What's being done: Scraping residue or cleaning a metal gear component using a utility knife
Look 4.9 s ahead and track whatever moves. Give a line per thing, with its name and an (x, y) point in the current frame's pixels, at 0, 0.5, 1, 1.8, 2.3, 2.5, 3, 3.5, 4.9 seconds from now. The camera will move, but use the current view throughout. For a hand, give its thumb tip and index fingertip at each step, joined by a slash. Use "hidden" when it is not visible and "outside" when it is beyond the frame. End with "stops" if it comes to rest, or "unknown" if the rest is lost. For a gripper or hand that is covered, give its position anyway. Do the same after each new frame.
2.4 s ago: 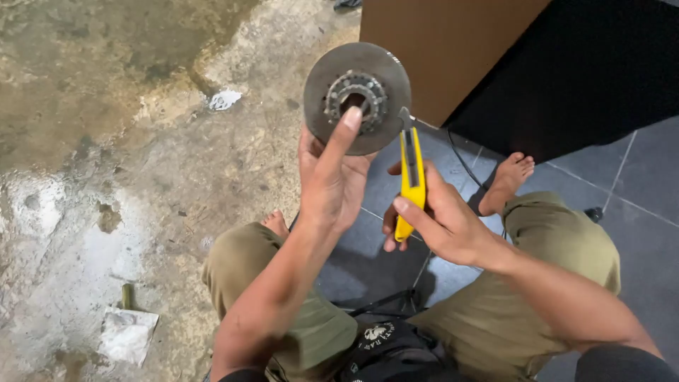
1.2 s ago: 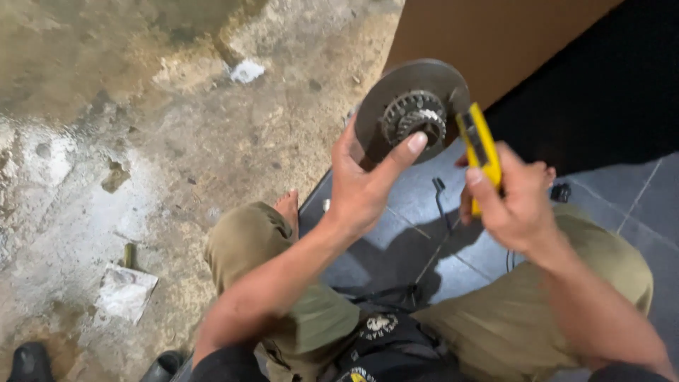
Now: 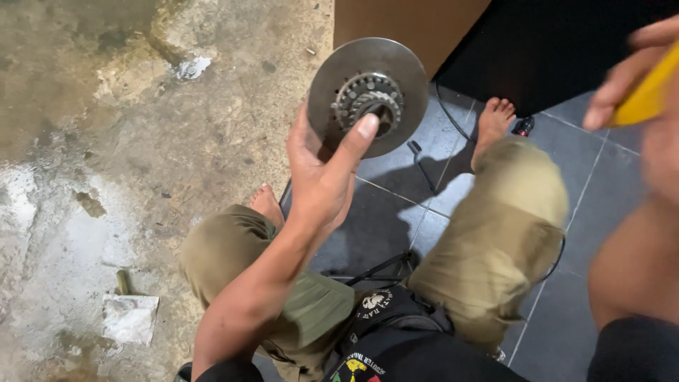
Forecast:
metal gear with disc plate: (367, 99) (359, 108) (331, 123) (338, 131) (350, 134) (349, 135) (352, 134) (355, 141) (368, 153)
yellow and black utility knife: (649, 93) (465, 91) (438, 107) (421, 131) (433, 124) (430, 129) (427, 135) (429, 136) (453, 126)
left hand: (369, 130)/(347, 79) (372, 141)/(355, 93) (344, 148)/(335, 107) (348, 151)/(339, 112) (357, 155)/(350, 118) (356, 155)/(349, 116) (359, 155)/(352, 118) (362, 161)/(359, 127) (375, 178)/(372, 143)
right hand: (675, 73)/(635, 34) (460, 103)/(460, 70) (428, 125)/(435, 78) (424, 146)/(416, 111) (431, 136)/(426, 104) (428, 142)/(424, 106) (431, 149)/(421, 115) (429, 149)/(424, 118) (451, 133)/(450, 103)

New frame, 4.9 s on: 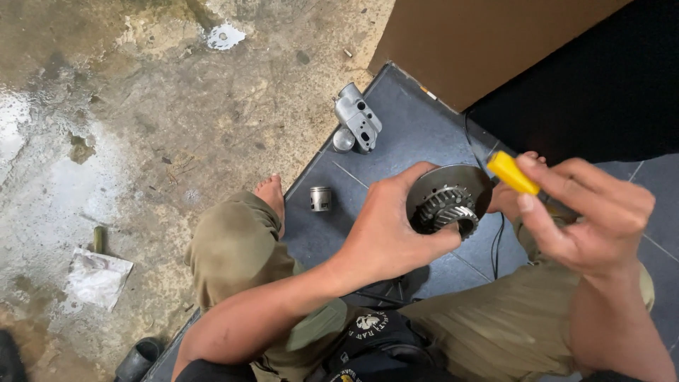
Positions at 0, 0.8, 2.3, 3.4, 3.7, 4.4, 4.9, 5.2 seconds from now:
metal gear with disc plate: (448, 203) (453, 160) (395, 133) (356, 147) (353, 150) (353, 147) (348, 143) (355, 130)
yellow and black utility knife: (527, 186) (493, 163) (423, 227) (359, 219) (354, 226) (347, 233) (337, 225) (353, 220)
left hand: (452, 231)/(453, 192) (419, 143)/(458, 134) (366, 87)/(434, 32) (317, 110)/(368, 42) (307, 124)/(360, 36) (304, 114)/(344, 29) (298, 116)/(332, 29) (295, 100)/(335, 19)
right hand: (524, 192)/(529, 161) (452, 188)/(485, 136) (427, 246)/(416, 206) (359, 238)/(356, 197) (351, 242)/(349, 204) (345, 255)/(349, 219) (332, 245)/(336, 200) (345, 239)/(353, 198)

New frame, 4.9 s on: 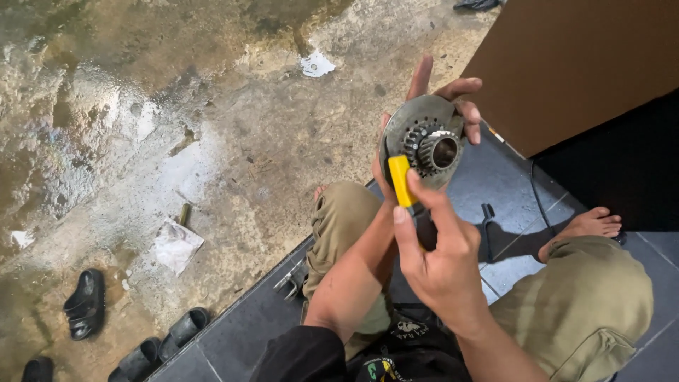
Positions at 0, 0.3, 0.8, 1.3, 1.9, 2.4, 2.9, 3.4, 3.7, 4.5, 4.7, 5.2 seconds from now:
metal gear with disc plate: (423, 143) (429, 136) (434, 133) (460, 91) (439, 129) (435, 129) (421, 128) (424, 129) (421, 128) (421, 127) (420, 126) (427, 127)
yellow and black utility knife: (408, 199) (421, 199) (435, 177) (459, 152) (454, 196) (445, 201) (432, 206) (433, 197) (429, 200) (436, 201) (440, 204) (435, 190)
left hand: (389, 117)/(427, 57) (387, 106)/(429, 52) (394, 106)/(457, 94) (432, 62)/(493, 33) (416, 93)/(461, 52) (402, 100)/(455, 42) (387, 99)/(427, 38) (389, 98)/(430, 36) (386, 97)/(428, 38) (387, 95)/(428, 36) (389, 95)/(429, 36) (392, 96)/(438, 40)
right hand: (401, 216)/(411, 179) (412, 214)/(424, 181) (430, 185)/(431, 159) (454, 170)/(456, 130) (447, 210)/(449, 180) (438, 213)/(444, 179) (427, 221)/(428, 189) (426, 213)/(427, 178) (424, 215)/(425, 183) (431, 215)/(432, 183) (438, 215)/(437, 189) (427, 205)/(431, 173)

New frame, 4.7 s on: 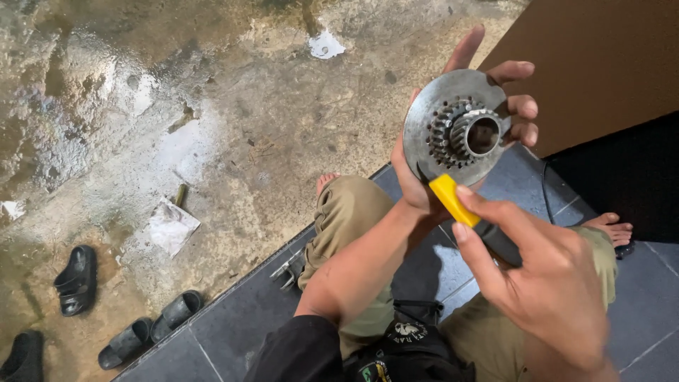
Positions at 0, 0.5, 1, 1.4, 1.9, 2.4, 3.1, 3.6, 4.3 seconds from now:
metal gear with disc plate: (456, 129) (463, 131) (456, 128) (458, 128) (446, 119) stops
yellow and black utility knife: (472, 218) (469, 202) (480, 223) (491, 221) (494, 222) (482, 215) (496, 217) (496, 212) (489, 206)
left hand: (425, 93)/(478, 30) (428, 94)/(487, 35) (425, 89)/(473, 32) (432, 93)/(482, 33) (409, 85)/(465, 24) (404, 86)/(461, 24) (406, 85)/(465, 23) (409, 84)/(465, 23) (404, 83)/(458, 20)
right hand: (469, 229)/(471, 200) (458, 217)/(466, 183) (478, 238)/(481, 209) (489, 236)/(494, 208) (490, 240)/(495, 204) (475, 230)/(484, 200) (490, 233)/(494, 203) (486, 229)/(492, 201) (479, 223)/(485, 192)

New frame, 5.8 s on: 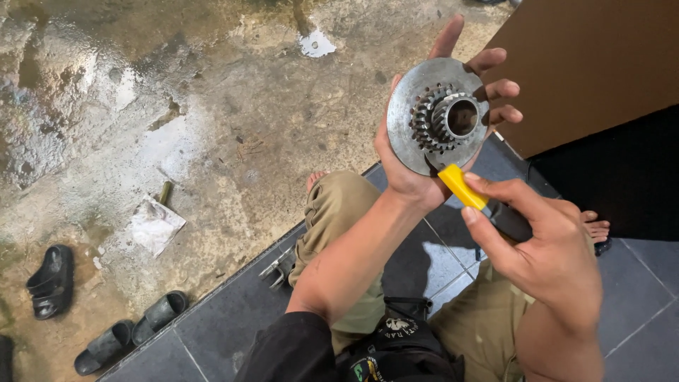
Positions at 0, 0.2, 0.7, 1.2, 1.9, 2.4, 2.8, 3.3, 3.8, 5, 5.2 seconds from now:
metal gear with disc plate: (438, 117) (439, 116) (440, 117) (438, 116) (441, 115) (444, 115) (446, 113) (451, 114) stops
yellow and black utility knife: (483, 203) (483, 204) (486, 203) (487, 206) (487, 202) (492, 202) (498, 205) stops
left hand: (401, 80)/(459, 21) (400, 79)/(458, 20) (404, 81)/(460, 22) (402, 80)/(458, 20) (407, 79)/(462, 20) (412, 76)/(467, 20) (413, 75)/(470, 18) (418, 75)/(475, 20) stops
right hand: (472, 219)/(478, 191) (474, 220)/(479, 192) (476, 219)/(481, 190) (479, 221)/(482, 193) (478, 218)/(486, 190) (482, 215)/(489, 189) (488, 219)/(495, 193) (488, 221)/(498, 196) (484, 220)/(493, 196) (490, 224)/(497, 195) (488, 221)/(496, 190)

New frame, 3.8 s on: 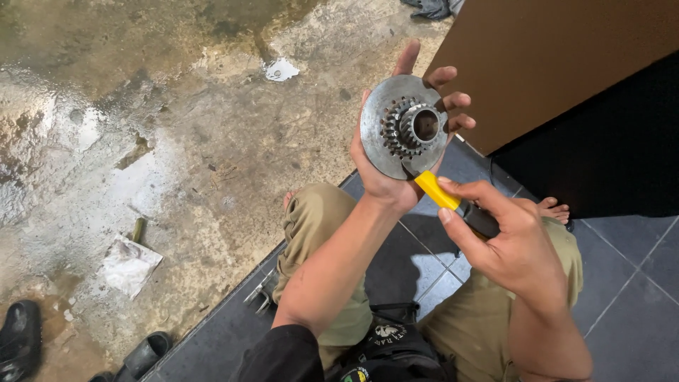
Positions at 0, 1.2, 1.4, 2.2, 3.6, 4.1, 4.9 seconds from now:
metal gear with disc plate: (404, 127) (403, 126) (403, 126) (405, 126) (410, 129) (417, 133) (422, 136)
left hand: (371, 94)/(416, 43) (367, 94)/(412, 41) (367, 94)/(413, 42) (372, 95)/(417, 41) (378, 95)/(423, 46) (387, 96)/(435, 49) (394, 99)/(439, 52)

